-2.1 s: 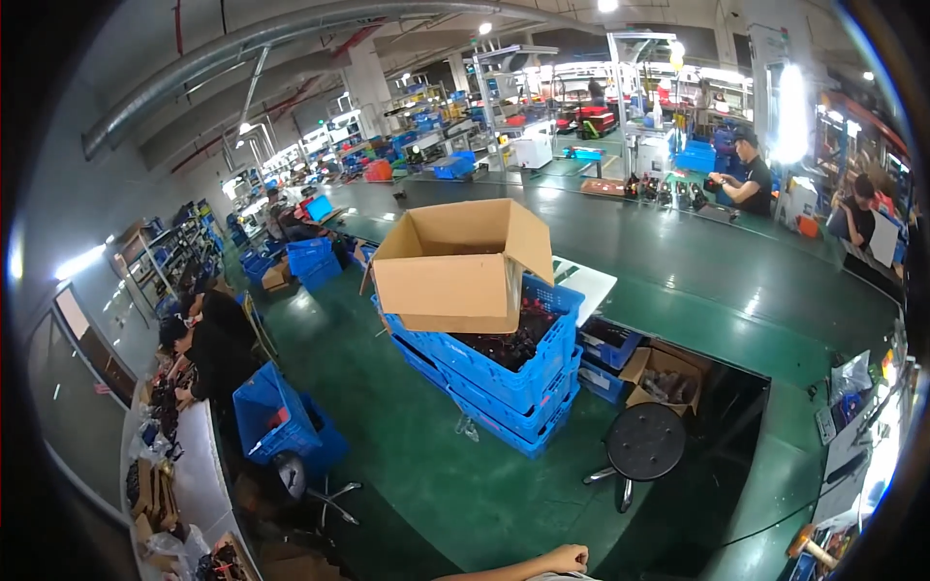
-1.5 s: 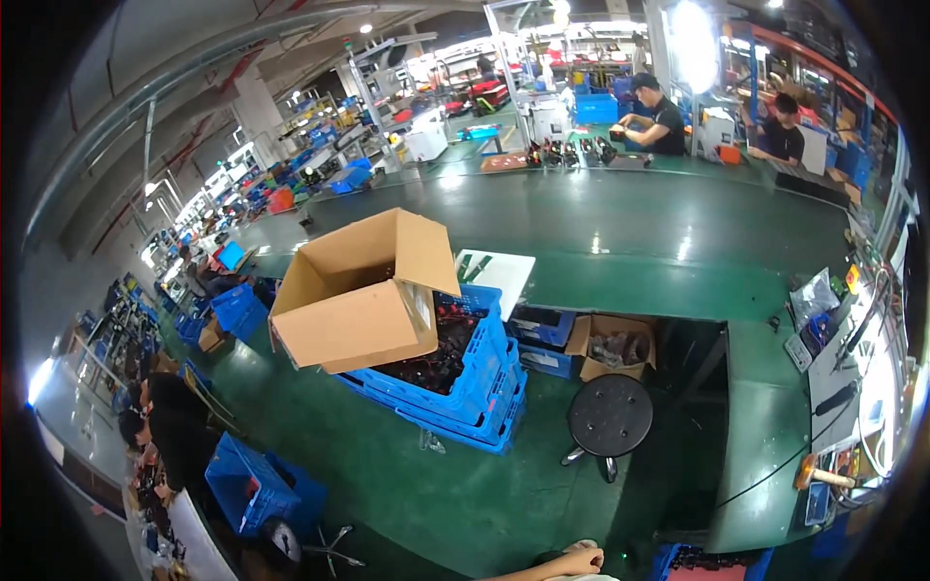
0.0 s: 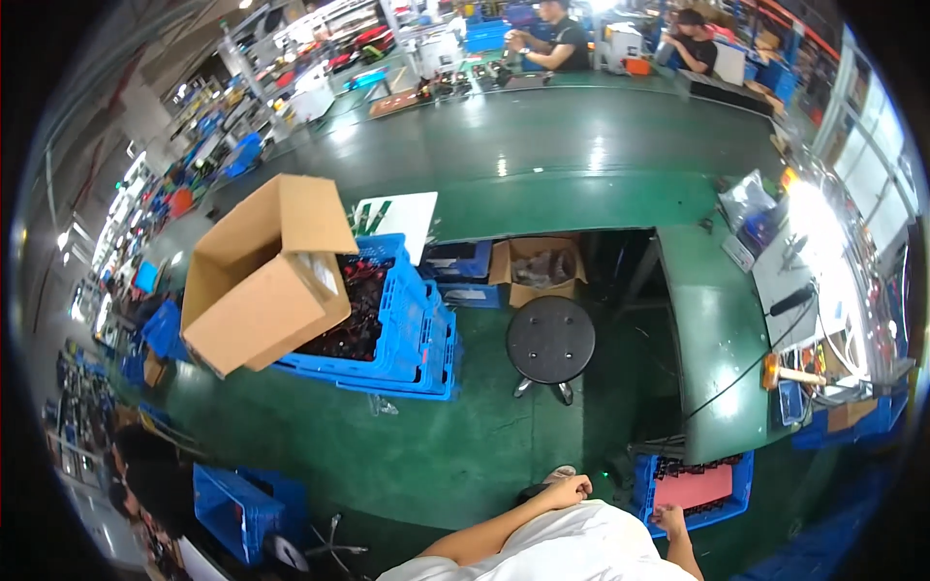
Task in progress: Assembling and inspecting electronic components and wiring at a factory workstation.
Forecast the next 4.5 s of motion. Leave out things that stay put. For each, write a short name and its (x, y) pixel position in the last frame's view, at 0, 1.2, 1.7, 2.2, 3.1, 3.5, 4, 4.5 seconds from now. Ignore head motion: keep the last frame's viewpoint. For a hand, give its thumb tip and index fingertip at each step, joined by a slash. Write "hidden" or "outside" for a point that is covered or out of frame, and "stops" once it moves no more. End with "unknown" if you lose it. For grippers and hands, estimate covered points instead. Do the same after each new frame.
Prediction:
left hand: (581, 495)/(586, 491) (625, 540)/(629, 541) (654, 580)/(659, 580) outside (665, 542)/(672, 538) (662, 532)/(670, 528) (636, 512)/(644, 507) (685, 452)/(668, 417)
right hand: (657, 508)/(656, 508) outside outside outside (693, 571)/(688, 574) (679, 569)/(679, 566) (672, 527)/(669, 528) (651, 359)/(645, 351)

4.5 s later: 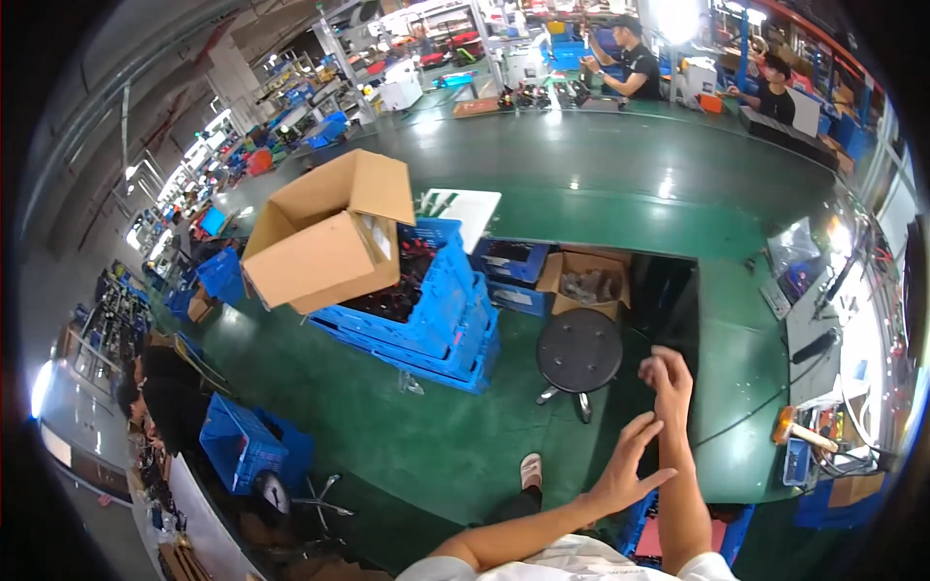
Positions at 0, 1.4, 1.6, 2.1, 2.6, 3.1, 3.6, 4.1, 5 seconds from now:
left hand: (667, 467)/(657, 423) (385, 315)/(369, 307) (366, 303)/(347, 296) (374, 378)/(363, 377) (385, 521)/(377, 525) outside outside outside outside
right hand: (653, 365)/(650, 357) (265, 260)/(260, 262) (266, 278)/(262, 284) (266, 395)/(264, 399) (390, 512)/(391, 514) outside outside outside outside

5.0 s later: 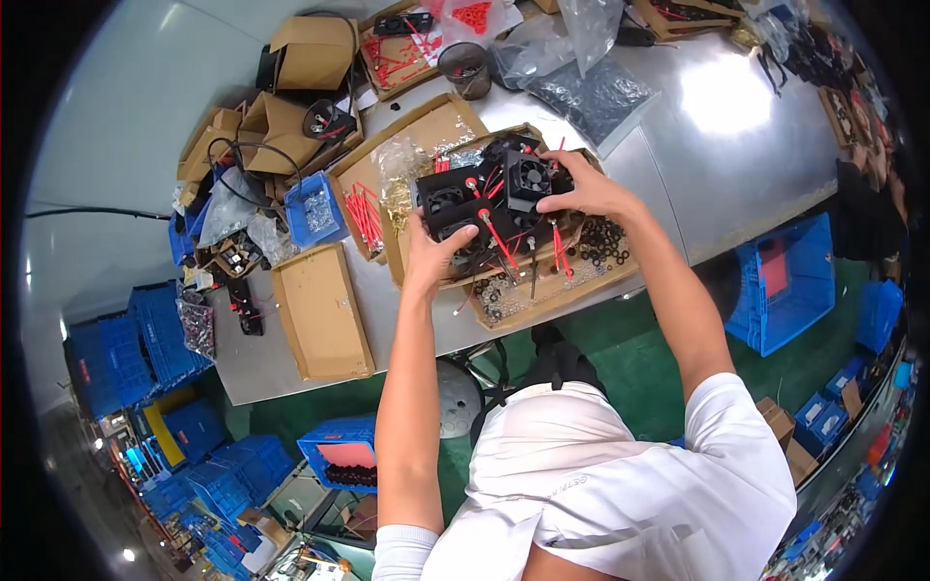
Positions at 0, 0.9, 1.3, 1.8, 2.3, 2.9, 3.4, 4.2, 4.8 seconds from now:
bunch of black fan panels with red wires: (491, 200) (483, 201) (486, 201) (481, 191) (499, 210) (489, 195) (467, 197) (461, 332) (458, 316)
left hand: (474, 230)/(437, 207) (437, 221)/(424, 211) (427, 219)/(415, 211) (432, 208)/(411, 189) (437, 209)/(416, 201) (448, 213)/(420, 209) (409, 235)/(396, 228) (419, 394)/(419, 380) (427, 375)/(431, 366)
right hand: (543, 212)/(543, 156) (540, 184)/(545, 142) (540, 185)/(541, 146) (539, 178)/(545, 141) (530, 161)/(527, 129) (447, 156)/(438, 146) (426, 149)/(424, 136) (438, 249)/(428, 218) (495, 253)/(483, 226)

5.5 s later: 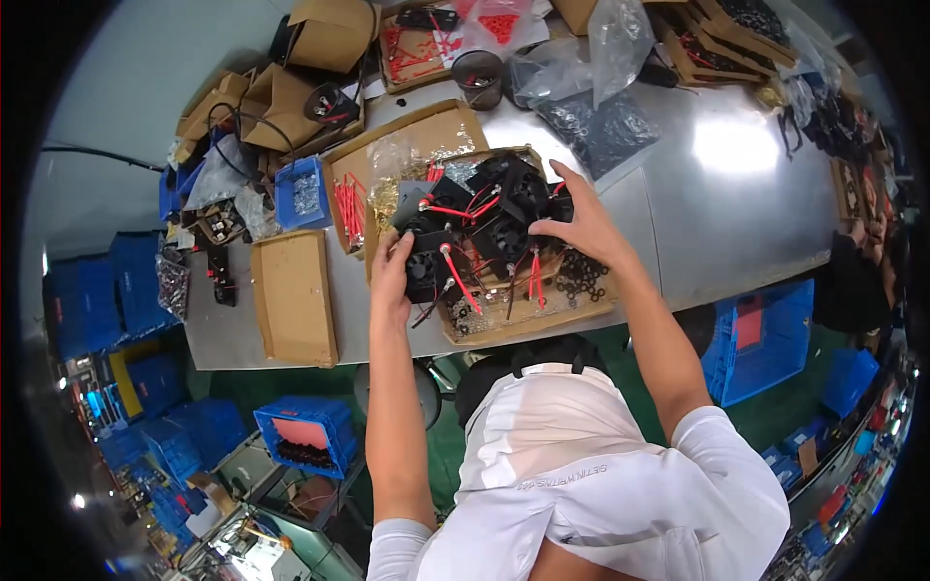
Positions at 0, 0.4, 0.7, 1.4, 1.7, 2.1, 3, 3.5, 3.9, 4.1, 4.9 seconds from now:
bunch of black fan panels with red wires: (477, 222) (475, 222) (475, 233) (467, 216) (451, 235) (476, 222) (463, 226) (450, 244) (433, 240) (464, 226) (478, 213)
left hand: (405, 236)/(401, 232) (416, 234)/(414, 232) (439, 223)/(437, 213) (419, 215)/(404, 201) (385, 249)/(394, 242) (423, 239)/(432, 228) (416, 246)/(426, 235) (412, 265)/(425, 252) (381, 270)/(397, 258) (388, 245)/(406, 236) (409, 224)/(420, 228)
right hand: (536, 228)/(555, 166) (531, 226)/(539, 163) (500, 195)/(501, 150) (451, 165)/(446, 152) (470, 135)/(468, 135) (463, 222)/(463, 195) (473, 222)/(471, 197) (469, 252)/(467, 224) (490, 226)/(482, 195) (535, 211)/(540, 152) (533, 218)/(550, 173)

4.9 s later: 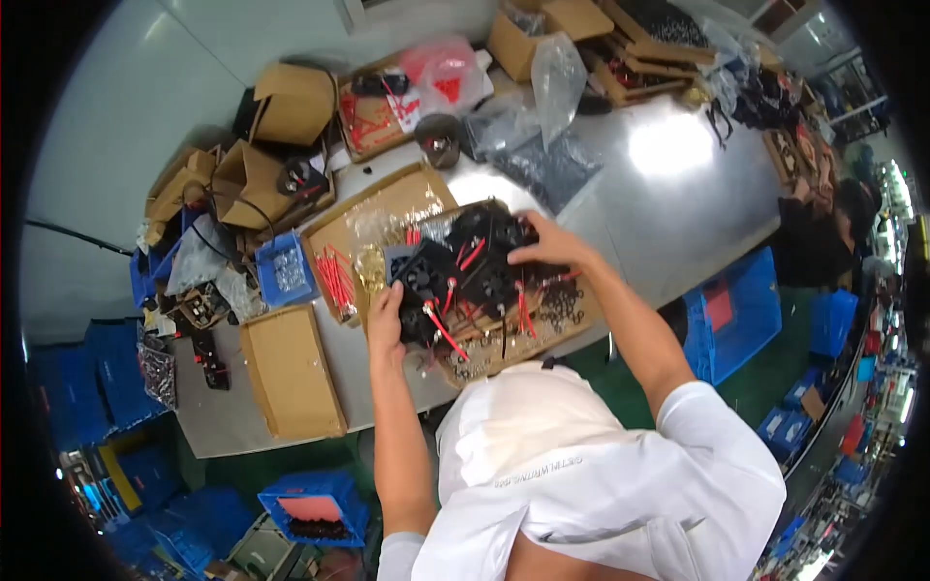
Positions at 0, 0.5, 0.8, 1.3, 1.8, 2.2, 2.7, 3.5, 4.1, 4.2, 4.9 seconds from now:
bunch of black fan panels with red wires: (458, 264) (461, 272) (453, 264) (447, 274) (451, 266) (454, 270) (454, 266) (460, 240) (448, 265) (453, 257) (437, 202)
left hand: (396, 285)/(405, 288) (384, 281)/(395, 278) (369, 287)/(380, 279) (390, 282)/(393, 288) (406, 275)/(385, 269) (409, 279)/(407, 274) (416, 270)/(424, 264) (426, 239)/(412, 237) (398, 265)/(420, 253) (401, 260)/(423, 246) (369, 206)/(394, 191)
right hand: (510, 260)/(515, 216) (522, 231)/(521, 203) (505, 236)/(507, 199) (476, 257)/(474, 222) (475, 240)/(483, 213) (481, 245)/(479, 212) (477, 238)/(477, 215) (487, 196)/(490, 183) (455, 224)/(467, 211) (459, 219)/(471, 207) (453, 143)/(459, 139)

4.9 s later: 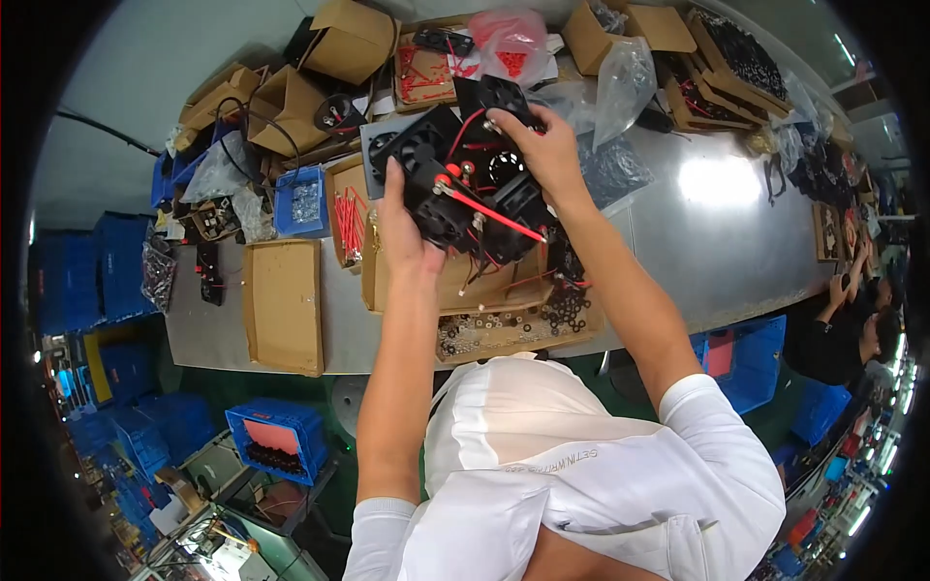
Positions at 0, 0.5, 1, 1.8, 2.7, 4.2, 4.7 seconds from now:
bunch of black fan panels with red wires: (465, 174) (447, 167) (439, 181) (406, 177) (273, 465) outside outside
left hand: (394, 162)/(425, 152) (367, 162)/(398, 144) (366, 188)/(377, 175) (324, 204)/(333, 192) (264, 503)/(268, 485) outside outside
right hand: (497, 119)/(505, 116) (463, 98)/(480, 101) (436, 113)/(453, 117) (390, 100)/(412, 95) (230, 451)/(244, 432) outside/(285, 576) outside

